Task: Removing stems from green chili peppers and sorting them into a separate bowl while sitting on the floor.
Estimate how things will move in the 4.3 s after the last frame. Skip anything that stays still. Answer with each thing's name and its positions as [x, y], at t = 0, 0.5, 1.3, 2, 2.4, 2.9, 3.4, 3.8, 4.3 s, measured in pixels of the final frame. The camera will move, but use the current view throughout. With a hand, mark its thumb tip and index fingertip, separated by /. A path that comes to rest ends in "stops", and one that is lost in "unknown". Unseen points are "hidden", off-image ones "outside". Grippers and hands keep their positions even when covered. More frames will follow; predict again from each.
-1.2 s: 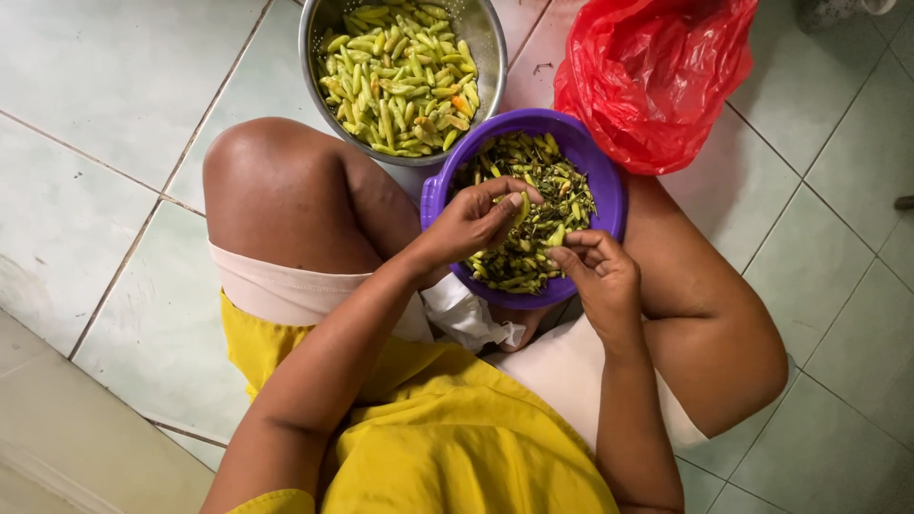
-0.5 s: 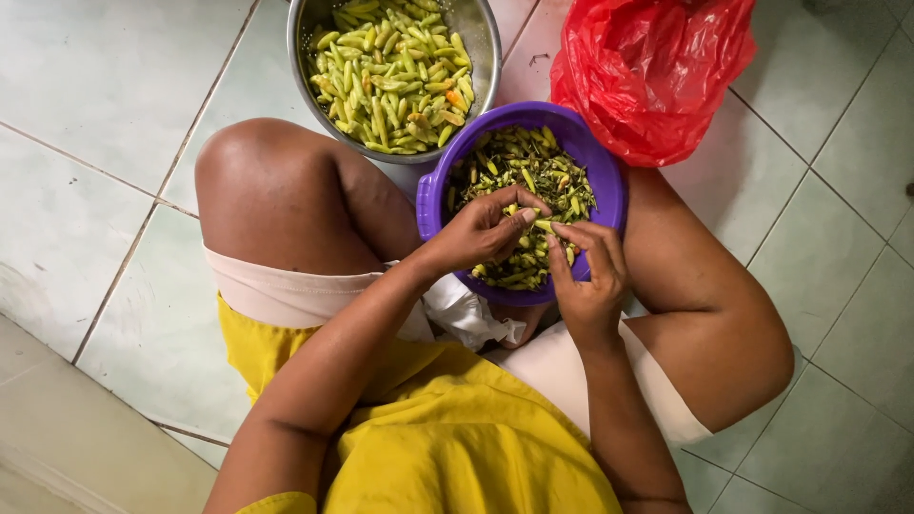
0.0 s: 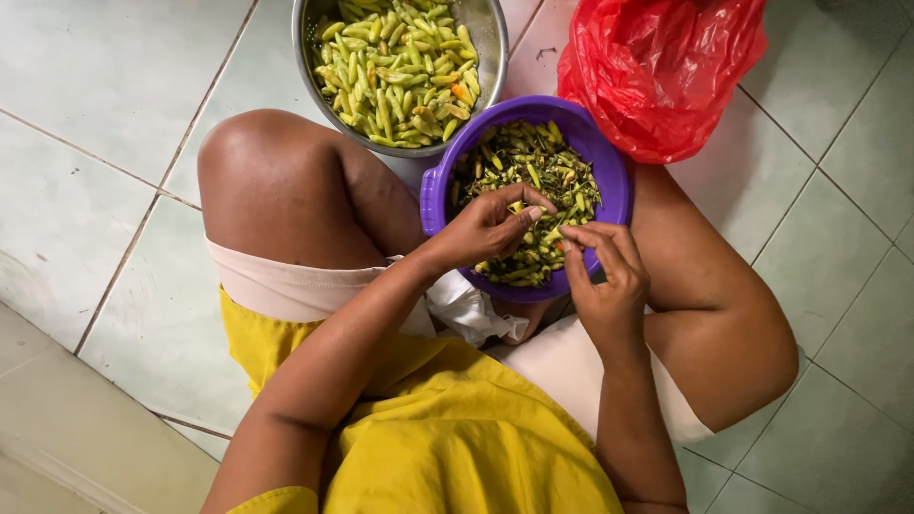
small green chili pepper: [557, 234] [562, 223] [547, 229] [547, 223] [542, 229] [535, 224] [538, 220] [554, 211] [553, 210]
left hand: [534, 211]/[552, 212] [532, 212]/[550, 211] [532, 212]/[549, 212] [527, 211]/[546, 214] [523, 211]/[546, 217] [522, 209]/[543, 215] [516, 197]/[538, 202] [507, 185]/[531, 185] [519, 193]/[541, 200]
right hand: [570, 241]/[562, 229] [574, 231]/[576, 221] [556, 236]/[561, 226] [561, 233]/[563, 224] [555, 240]/[557, 230] [553, 229]/[551, 220] [552, 227]/[553, 217] [566, 217]/[567, 209] [554, 220]/[559, 208]

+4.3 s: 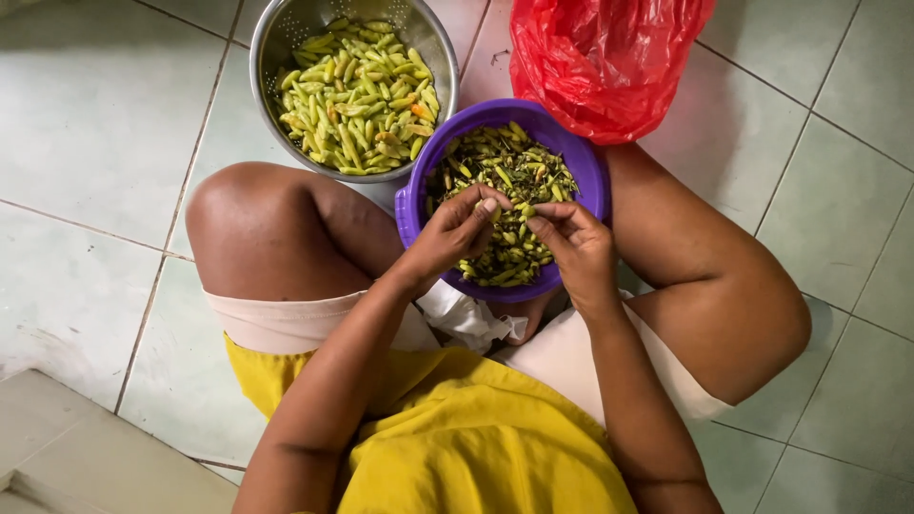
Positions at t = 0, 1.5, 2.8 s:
left hand: [490, 201]/[513, 203] [501, 207]/[501, 205] [471, 192]/[495, 193]

